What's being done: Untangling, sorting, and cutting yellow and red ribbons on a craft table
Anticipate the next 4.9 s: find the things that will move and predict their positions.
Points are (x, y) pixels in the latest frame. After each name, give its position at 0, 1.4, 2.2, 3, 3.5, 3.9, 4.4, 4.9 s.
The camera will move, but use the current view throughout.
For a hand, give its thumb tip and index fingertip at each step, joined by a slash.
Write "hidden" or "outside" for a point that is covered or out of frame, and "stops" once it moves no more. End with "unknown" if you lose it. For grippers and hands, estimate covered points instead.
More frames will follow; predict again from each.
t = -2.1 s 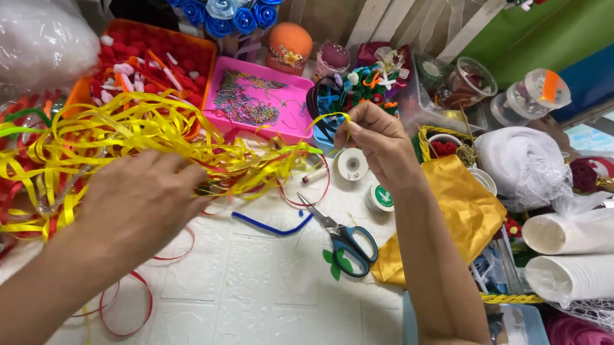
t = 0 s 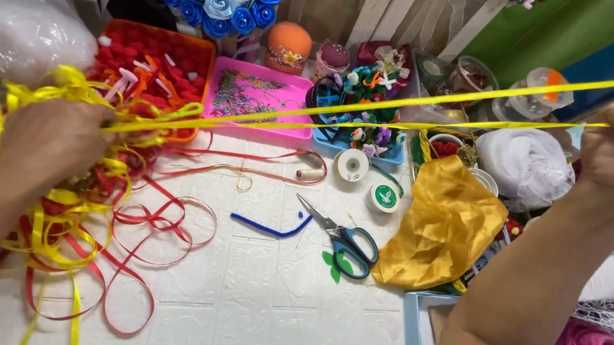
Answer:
blue-handled scissors: (338, 236) (337, 231) (400, 210) (404, 210) (402, 175) (298, 173) (269, 149) (263, 142)
yellow ribbon strand: (403, 125) (293, 188) (303, 207) (299, 192) (249, 178) (236, 161) (224, 151) (229, 153)
tangled pile of yellow and red ribbons: (67, 168) (41, 155) stops
bent blue pipe cleaner: (274, 232) (274, 232) (274, 232) (275, 214) (251, 218) stops
left hand: (119, 138)/(116, 120) (305, 218)/(302, 228) (321, 263)/(327, 260) (282, 189)/(287, 199) (235, 123)/(242, 138) (217, 121)/(235, 127) (220, 124)/(223, 134) (235, 145)/(243, 144)

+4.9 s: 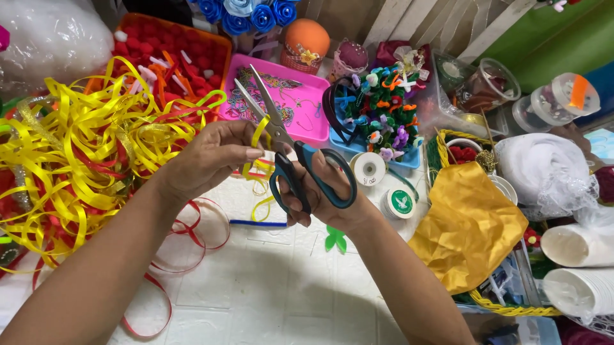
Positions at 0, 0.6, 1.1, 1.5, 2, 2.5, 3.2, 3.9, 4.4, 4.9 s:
blue-handled scissors: (288, 149) (279, 137) (283, 140) (315, 130) (281, 277) stops
yellow ribbon strand: (252, 158) (227, 152) (228, 152) (229, 163) (242, 157) (287, 177) (397, 154) (324, 189) (303, 178) (270, 138)
left hand: (259, 150)/(266, 149) (235, 127)/(243, 133) (238, 128)/(245, 138) (239, 140)/(245, 149) (241, 138)/(250, 140) (286, 163)/(287, 163) (102, 50)/(96, 26) (317, 170)/(335, 146) (285, 188)/(311, 183) (232, 139)/(237, 131)
right hand: (320, 155)/(281, 188) (309, 146)/(274, 179) (311, 152)/(275, 187) (337, 141)/(306, 176) (302, 298)/(303, 264) (286, 204)/(281, 176) (480, 118)/(462, 129) (326, 163)/(319, 166) (320, 166)/(321, 178) (332, 195)/(329, 192)

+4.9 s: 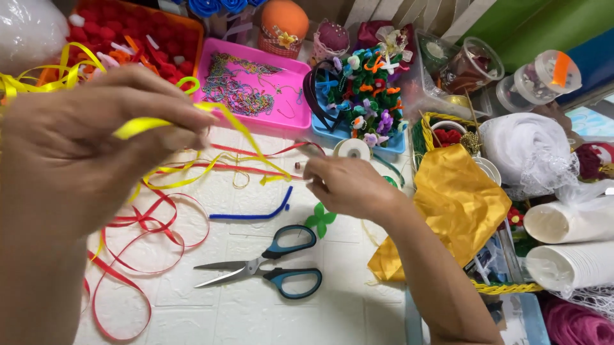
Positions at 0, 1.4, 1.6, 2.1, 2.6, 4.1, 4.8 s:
yellow ribbon strand: (235, 125) (242, 207) (242, 207) (233, 210) (247, 201) (205, 245) (229, 226)
left hand: (192, 127)/(197, 119) (271, 172)/(276, 178) (270, 173)/(277, 176) (264, 159)/(270, 162) (262, 149)/(267, 152) (268, 151)/(270, 154) (262, 155)/(266, 159)
right hand: (313, 183)/(310, 180) (280, 163)/(279, 163) (287, 162)/(284, 164) (278, 156)/(274, 166) (282, 163)/(265, 148) (285, 154)/(278, 159) (273, 153)/(269, 160)

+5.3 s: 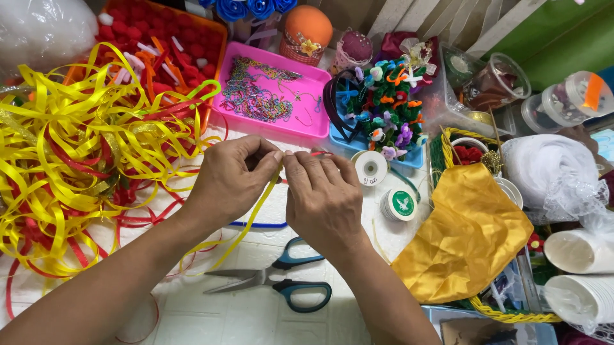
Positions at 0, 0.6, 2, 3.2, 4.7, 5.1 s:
yellow ribbon strand: (253, 213) (235, 244) (268, 219) (267, 212) (243, 239) (245, 239)
left hand: (277, 153)/(282, 160) (288, 157)/(293, 163) (293, 167)/(296, 170) (277, 156)/(285, 162) (291, 164)/(292, 166) (289, 163)/(292, 166)
right hand: (295, 171)/(282, 157) (304, 164)/(294, 158) (305, 166)/(302, 173) (294, 164)/(284, 158) (304, 161)/(296, 166) (299, 165)/(294, 170)

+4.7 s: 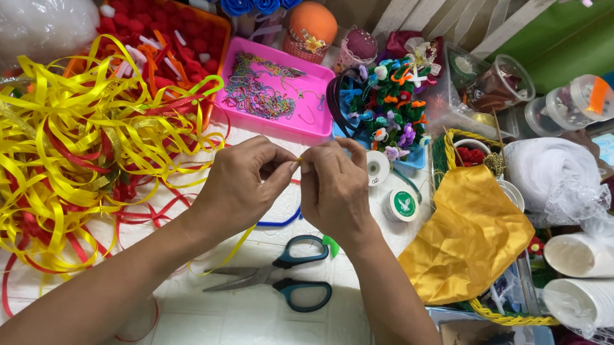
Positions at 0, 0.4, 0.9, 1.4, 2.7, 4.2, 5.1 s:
yellow ribbon strand: (244, 238) (245, 238) (265, 210) (263, 209) (269, 212) (274, 209) (268, 211)
left hand: (293, 163)/(294, 165) (292, 161)/(294, 164) (281, 155)/(288, 160) (277, 150)/(285, 152) (290, 162)/(293, 164) (280, 150)/(288, 153) (286, 158)/(290, 161)
right hand: (307, 160)/(299, 165) (302, 164)/(296, 169) (296, 163)/(286, 152) (303, 161)/(287, 148) (300, 161)/(296, 169) (307, 155)/(293, 137) (300, 162)/(295, 167)

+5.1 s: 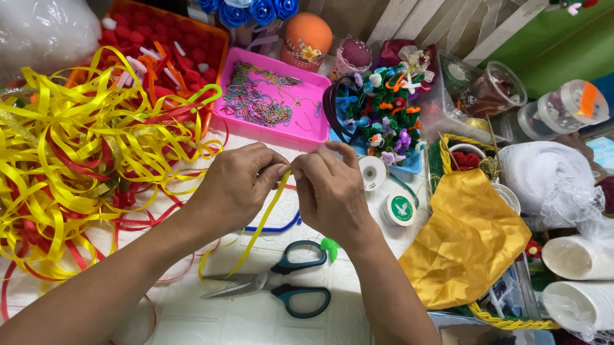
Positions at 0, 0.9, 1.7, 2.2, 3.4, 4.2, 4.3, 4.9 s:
yellow ribbon strand: (266, 216) (276, 215) (271, 210) (273, 209) (247, 231) (258, 216) stops
left hand: (283, 163)/(288, 167) (281, 175)/(286, 179) (277, 172)/(281, 176) (274, 163)/(283, 167) (285, 170)/(291, 169) (281, 161)/(289, 165) stops
right hand: (297, 167)/(293, 172) (295, 165)/(289, 168) (292, 164)/(283, 165) (292, 169)/(281, 161) (302, 164)/(295, 170) (296, 165)/(286, 166) (297, 167)/(285, 163) (304, 164)/(290, 153)

